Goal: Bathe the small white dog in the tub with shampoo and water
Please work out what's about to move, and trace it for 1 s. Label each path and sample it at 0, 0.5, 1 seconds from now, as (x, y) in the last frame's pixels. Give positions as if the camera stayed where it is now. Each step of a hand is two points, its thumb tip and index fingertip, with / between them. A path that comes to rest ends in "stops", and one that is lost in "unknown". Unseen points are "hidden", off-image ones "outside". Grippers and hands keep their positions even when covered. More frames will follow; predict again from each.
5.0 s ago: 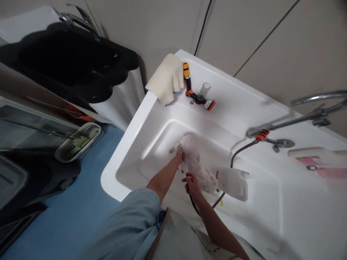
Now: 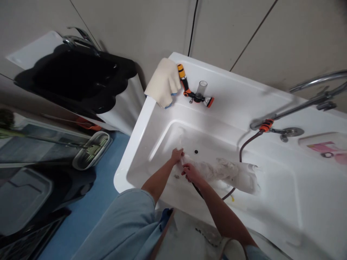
left hand: (184, 149)/(183, 153) (190, 141)/(188, 145) (193, 144)/(192, 147)
right hand: (184, 169)/(182, 167) (185, 161)/(184, 159) (188, 164)/(187, 162)

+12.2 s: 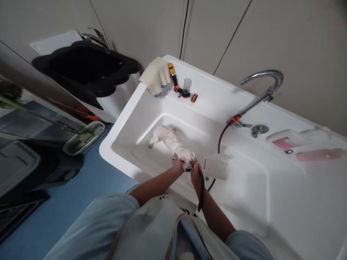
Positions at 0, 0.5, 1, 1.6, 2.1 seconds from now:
dark water hose: (202, 196) (206, 201) (202, 198) (197, 192) (194, 187)
right hand: (194, 161)/(187, 158) (197, 169)/(192, 166) (197, 168)/(192, 165) unknown

